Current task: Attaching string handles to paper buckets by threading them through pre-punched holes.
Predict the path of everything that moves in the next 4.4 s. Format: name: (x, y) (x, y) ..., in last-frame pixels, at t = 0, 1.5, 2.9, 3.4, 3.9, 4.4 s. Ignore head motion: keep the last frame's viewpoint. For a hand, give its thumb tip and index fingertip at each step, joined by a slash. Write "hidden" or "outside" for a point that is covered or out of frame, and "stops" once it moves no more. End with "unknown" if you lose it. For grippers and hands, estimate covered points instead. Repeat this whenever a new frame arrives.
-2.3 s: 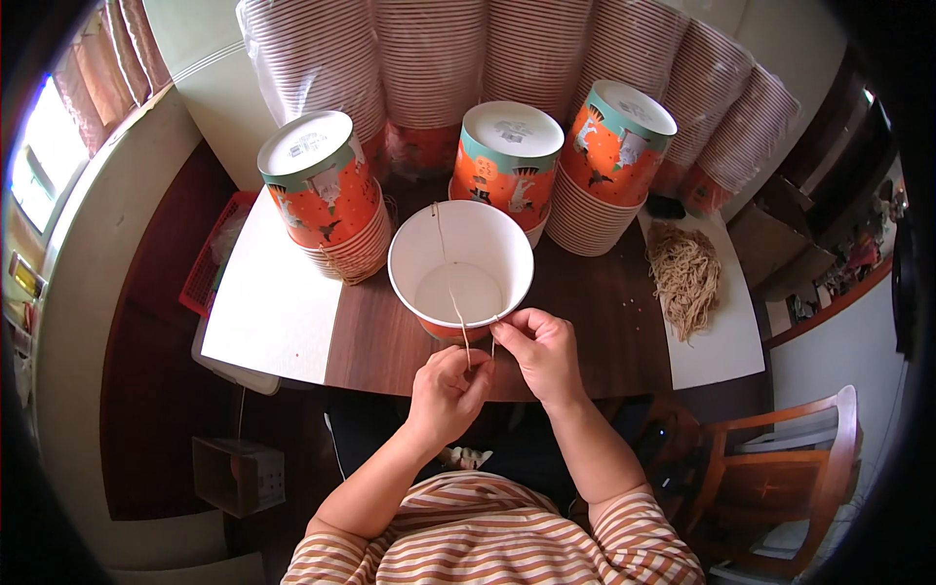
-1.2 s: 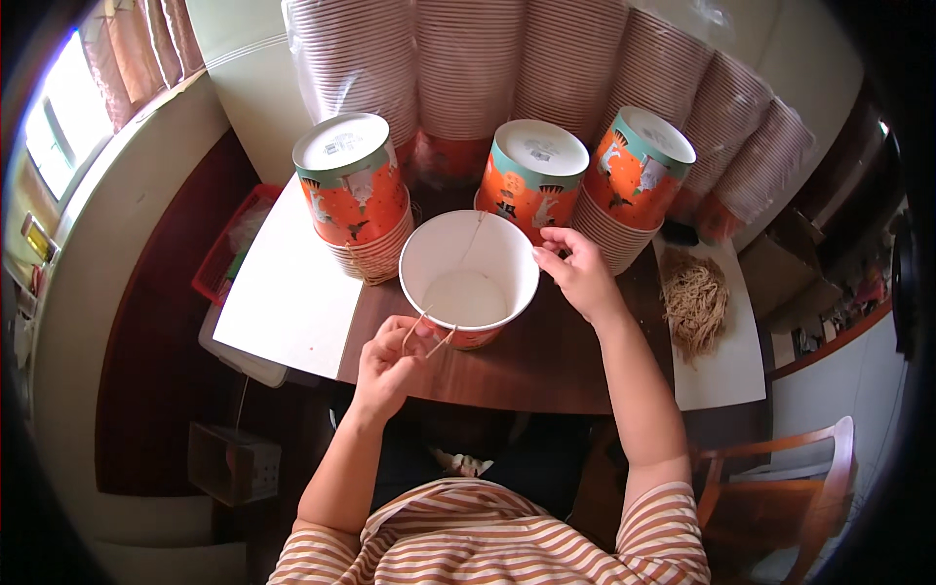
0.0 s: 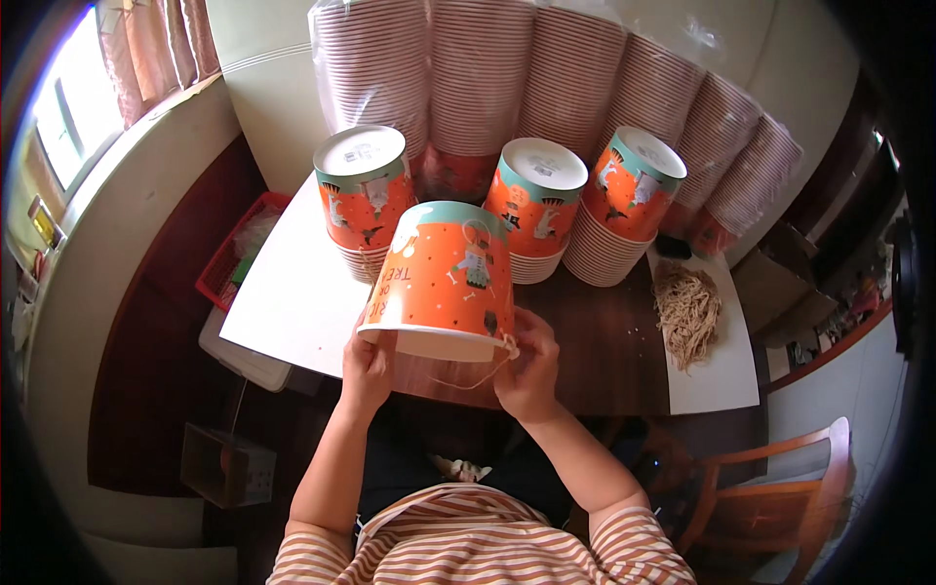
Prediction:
orange Halloween paper bucket: (443, 281) (454, 282) (432, 292) (400, 243) (470, 156) (369, 134)
tan twine string: (475, 380) hidden hidden hidden (386, 238) (323, 218)
left hand: (389, 325)/(396, 315) (385, 298)/(354, 268) (409, 337)/(409, 314) (379, 311)/(367, 285) (352, 323)/(341, 296) (319, 205)/(301, 169)
right hand: (491, 345)/(514, 325) (492, 360)/(507, 316) (494, 329)/(528, 191) (453, 231)/(471, 123) (550, 141)/(532, 40) (407, 140)/(369, 47)

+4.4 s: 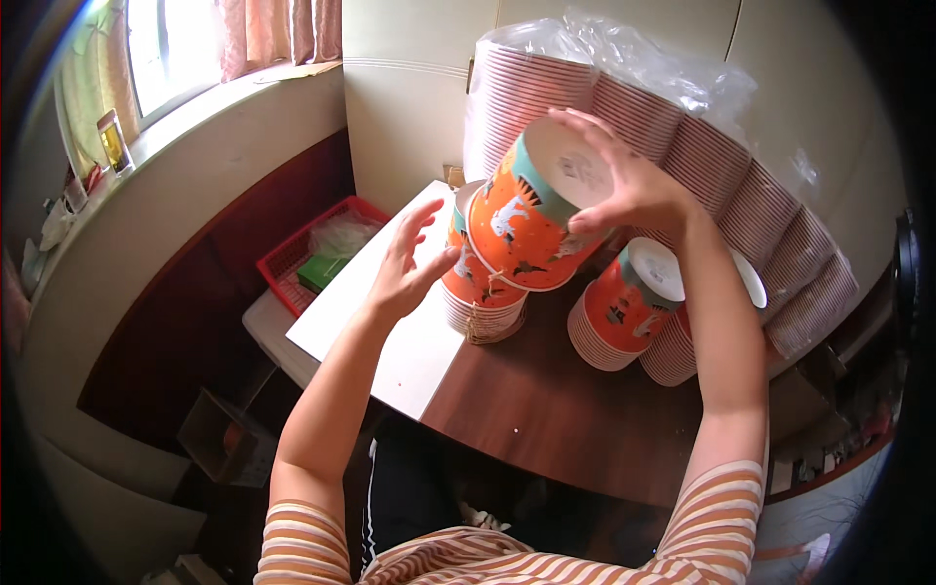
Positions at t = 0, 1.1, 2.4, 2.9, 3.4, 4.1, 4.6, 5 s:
orange Halloween paper bucket: (540, 205) (494, 239) stops
stack of paper buckets with string handles: (483, 284) (483, 284) (483, 284) (483, 284) (483, 284) (483, 284) (483, 284) (486, 322)
tan twine string: (494, 284) (473, 318) (473, 318) (477, 326) (476, 321) (484, 317) (480, 316) (475, 325)
left hand: (459, 252)/(439, 203) (484, 276)/(445, 217) (455, 313)/(438, 280) (470, 325)/(443, 296) (457, 335)/(467, 321) (453, 291)/(425, 253) (453, 297)/(433, 258) (454, 301)/(430, 268)
right hand: (578, 226)/(556, 113) (509, 248)/(517, 184) (528, 275)/(540, 239) (500, 336)/(503, 330) (482, 320)/(493, 319) (491, 312)/(502, 310) (492, 309)/(499, 311) (531, 298)/(538, 284)

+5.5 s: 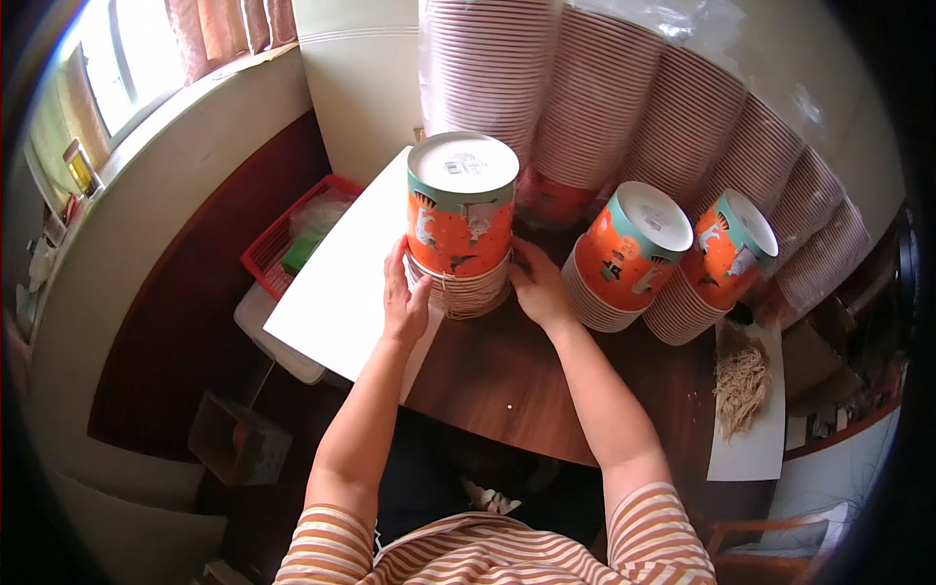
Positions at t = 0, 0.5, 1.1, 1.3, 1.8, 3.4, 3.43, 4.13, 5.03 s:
orange Halloween paper bucket: (461, 205) (460, 203) (427, 224) (417, 234) (385, 253) (391, 252) (391, 253) (437, 242) (456, 230)
stack of paper buckets with string handles: (464, 292) (464, 291) (453, 308) (451, 316) (439, 326) (444, 330) (444, 330) (455, 329) (461, 320)
tan twine string: (453, 297) (462, 307) (473, 293) (477, 288) (485, 278) (492, 289) (493, 290) hidden hidden
left hand: (428, 276)/(403, 238) (416, 260)/(398, 228) (358, 264)/(374, 247) (347, 274)/(364, 249) (330, 281)/(352, 261) (337, 281)/(350, 267) (338, 281)/(351, 267) (365, 273)/(369, 248) (420, 297)/(403, 262)
right hand: (510, 264)/(511, 237) (517, 218)/(500, 208) (498, 253)/(481, 237) (496, 266)/(485, 250) (479, 228)/(469, 227) (475, 238)/(470, 240) (475, 237)/(471, 241) (545, 185)/(529, 174) (499, 218)/(492, 195)

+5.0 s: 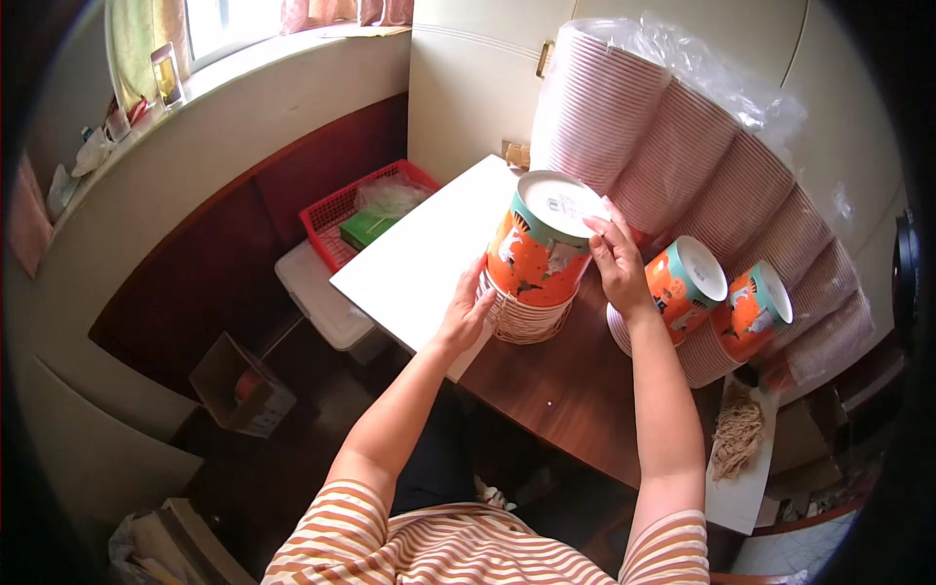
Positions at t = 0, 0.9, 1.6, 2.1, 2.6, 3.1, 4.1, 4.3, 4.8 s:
orange Halloween paper bucket: (684, 287) (684, 287) (684, 287) (675, 287) (676, 283) (742, 240) (637, 393) (644, 386) (645, 387)
left hand: (493, 289)/(482, 255) (517, 317)/(482, 258) (518, 319)/(483, 259) (477, 358)/(476, 331) (637, 355)/(624, 306) (626, 343)/(610, 303) (621, 351)/(614, 349) (612, 355)/(604, 337) (591, 368)/(583, 323)
right hand: (591, 236)/(585, 217) (553, 246)/(586, 215) (560, 253)/(607, 214) (686, 311)/(701, 301) (680, 276)/(694, 270) (779, 276)/(784, 271) (675, 406)/(677, 376) (675, 396)/(677, 372) (737, 443)/(735, 447)

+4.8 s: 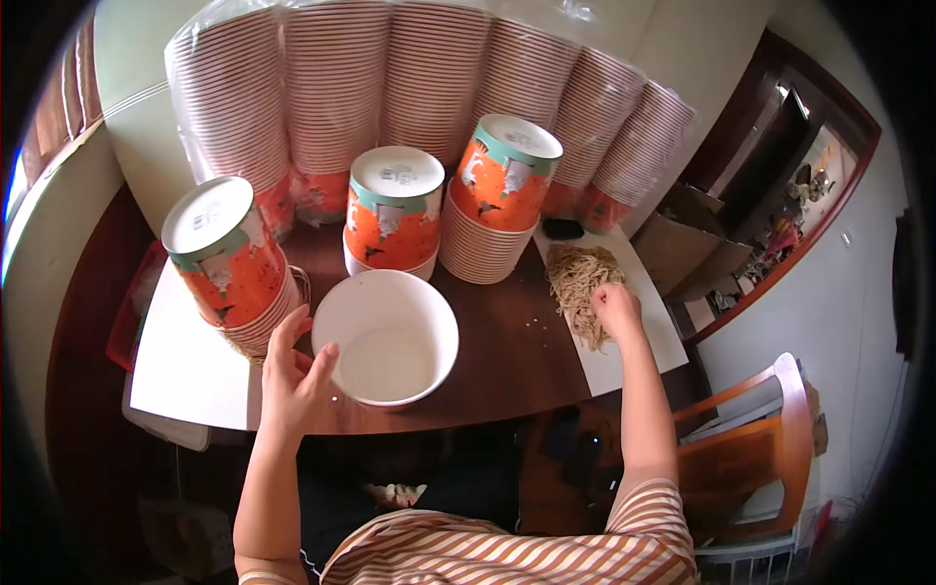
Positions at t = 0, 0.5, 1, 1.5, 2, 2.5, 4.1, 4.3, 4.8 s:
tan twine string: hidden hidden (603, 242) (491, 341) (454, 427) (428, 425) (414, 437) (418, 440) (433, 438)
left hand: (333, 349)/(302, 309) (325, 372)/(299, 338) (330, 337)/(322, 302) (474, 383)/(487, 344) (440, 434)/(448, 432) (424, 451)/(426, 445) (409, 497)/(413, 477) (413, 505)/(414, 490) (417, 472)/(430, 454)
right hand: (594, 298)/(596, 303) (551, 288)/(551, 288) (614, 187)/(609, 203) (483, 309)/(494, 326) (489, 437)/(455, 364) (441, 448)/(435, 439) (436, 470)/(435, 461) (437, 474)/(436, 473) (451, 452)/(444, 451)

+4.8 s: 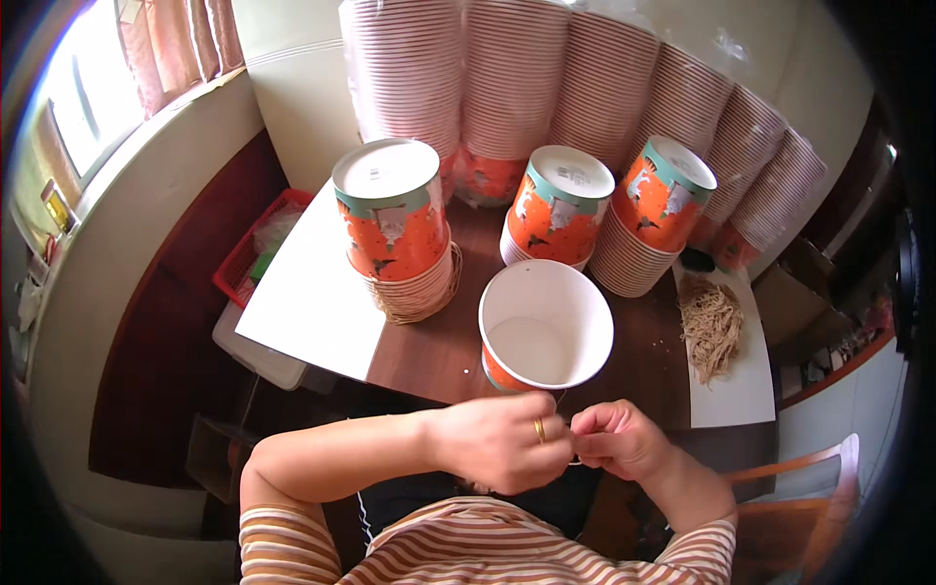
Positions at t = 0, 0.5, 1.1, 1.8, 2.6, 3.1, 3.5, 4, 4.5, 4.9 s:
orange Halloween paper bucket: (544, 326) (541, 322) (553, 339) (554, 338) (558, 316) (551, 309) (550, 307) (539, 302) (534, 301) (523, 296)
tan twine string: (566, 424) (611, 403) (670, 316) (606, 312) (504, 321) (532, 362) (511, 364) stops
left hand: (540, 453)/(561, 438) (501, 280)/(500, 266) (482, 318)/(493, 321) (486, 319)/(491, 316) (489, 331)/(491, 328) (495, 368)/(496, 372) (499, 380)/(503, 382) (502, 393)/(499, 384) (501, 372)/(506, 353) (505, 374)/(502, 360)
right hand: (577, 441)/(569, 439) (643, 330)/(646, 334) (555, 311)/(556, 310) (512, 316)/(513, 315) (511, 321)/(507, 317) (540, 404)/(532, 393) (519, 395)/(517, 387) (510, 379)/(514, 377) (514, 376)/(519, 370) (519, 368)/(524, 365)

